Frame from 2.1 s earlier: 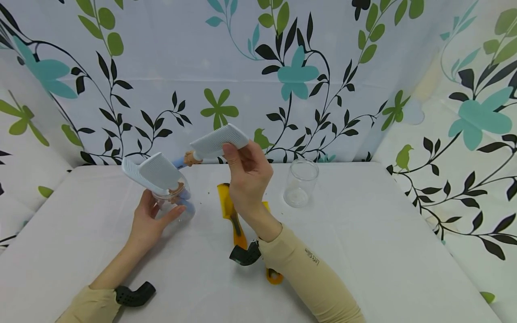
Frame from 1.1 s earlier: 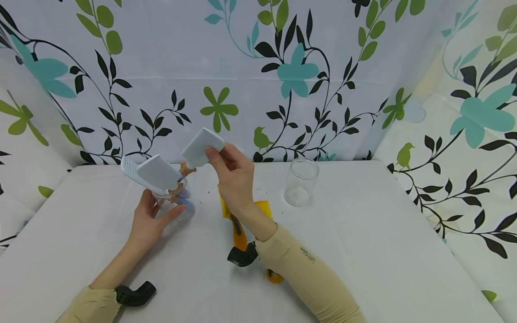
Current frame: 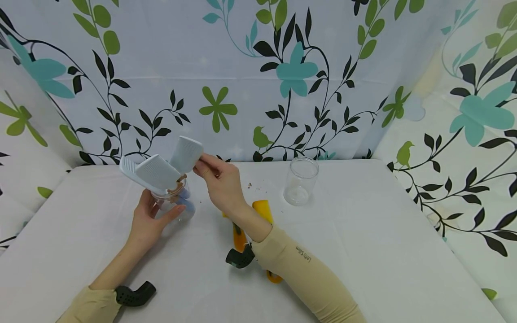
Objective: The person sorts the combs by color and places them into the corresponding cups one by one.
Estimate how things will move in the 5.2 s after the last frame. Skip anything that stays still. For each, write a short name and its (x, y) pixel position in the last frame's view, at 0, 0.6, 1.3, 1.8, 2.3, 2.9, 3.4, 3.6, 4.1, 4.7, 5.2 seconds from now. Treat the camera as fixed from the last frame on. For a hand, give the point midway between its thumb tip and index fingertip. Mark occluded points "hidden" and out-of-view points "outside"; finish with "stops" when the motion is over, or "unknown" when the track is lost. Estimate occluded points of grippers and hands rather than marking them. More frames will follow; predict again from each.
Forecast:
left hand: (169, 193) (169, 192) (169, 193) (169, 193) (169, 193) (168, 193) (169, 192) (168, 192) (169, 193) (169, 193) (163, 205)
right hand: (191, 161) (185, 168) (184, 173) (193, 182) (218, 183) (255, 178) (286, 169) (297, 164) (303, 167) (294, 182) (293, 183)

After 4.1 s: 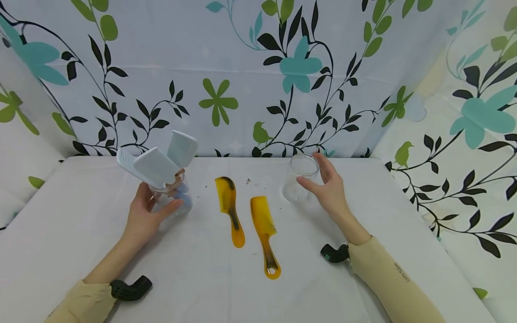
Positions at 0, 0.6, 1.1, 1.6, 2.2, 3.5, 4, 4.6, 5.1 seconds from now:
amber comb with a hole in the handle: (264, 233) (264, 233) (264, 233) (264, 233) (264, 233) (264, 233) (283, 228) (286, 225) (285, 216)
left hand: (167, 187) (167, 188) (161, 200) (175, 220) (242, 216) (256, 211) (257, 206) (266, 202) (263, 196)
right hand: (303, 164) (294, 179) (293, 180) (294, 180) (293, 181) (285, 190) stops

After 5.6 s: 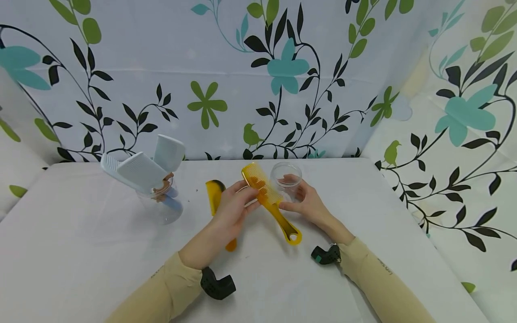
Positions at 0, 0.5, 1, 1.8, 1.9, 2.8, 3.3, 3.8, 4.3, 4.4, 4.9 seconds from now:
amber comb with a hole in the handle: (268, 198) (264, 187) (258, 177) (251, 165) (251, 164) (243, 159) (261, 166) (264, 167) (276, 176) stops
left hand: (251, 184) (246, 174) (242, 167) (233, 159) (233, 158) (226, 156) (240, 162) (247, 165) (249, 165) (249, 165) (242, 167)

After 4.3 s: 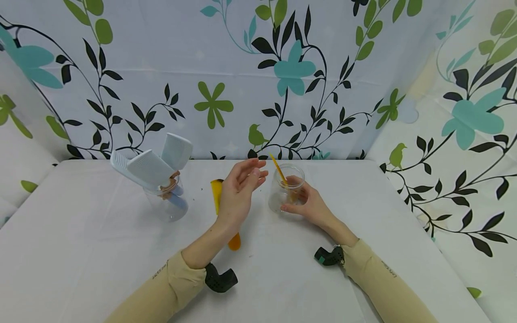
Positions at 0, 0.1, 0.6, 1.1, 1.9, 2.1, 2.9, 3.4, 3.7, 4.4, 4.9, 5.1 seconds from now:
amber comb with a curved dark spine: (221, 209) (221, 209) (221, 209) (221, 209) (230, 210) (232, 210) (252, 218) (264, 220) (268, 218) (269, 214) (268, 210) (268, 210)
left hand: (255, 165) (255, 165) (247, 167) (229, 176) (207, 190) (207, 191) (229, 195) (241, 195) (243, 194) (243, 193) (248, 192) (249, 194)

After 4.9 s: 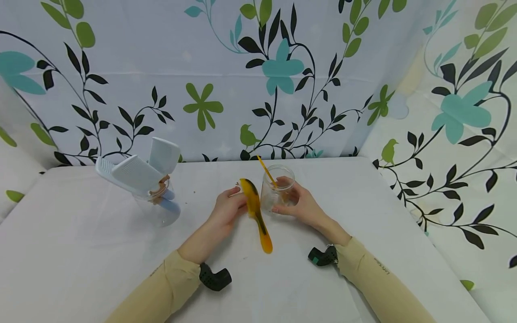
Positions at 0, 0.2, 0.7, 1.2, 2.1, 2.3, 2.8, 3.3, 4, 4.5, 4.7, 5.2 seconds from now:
amber comb with a curved dark spine: (256, 212) (256, 212) (256, 209) (256, 209) (259, 190) (255, 183) (247, 168) (248, 154) (246, 150) (260, 158) (263, 160) (269, 164)
left hand: (240, 194) (242, 196) (244, 197) (243, 197) (245, 180) (240, 174) (229, 162) (230, 147) (229, 145) (244, 154) (248, 158) (258, 165)

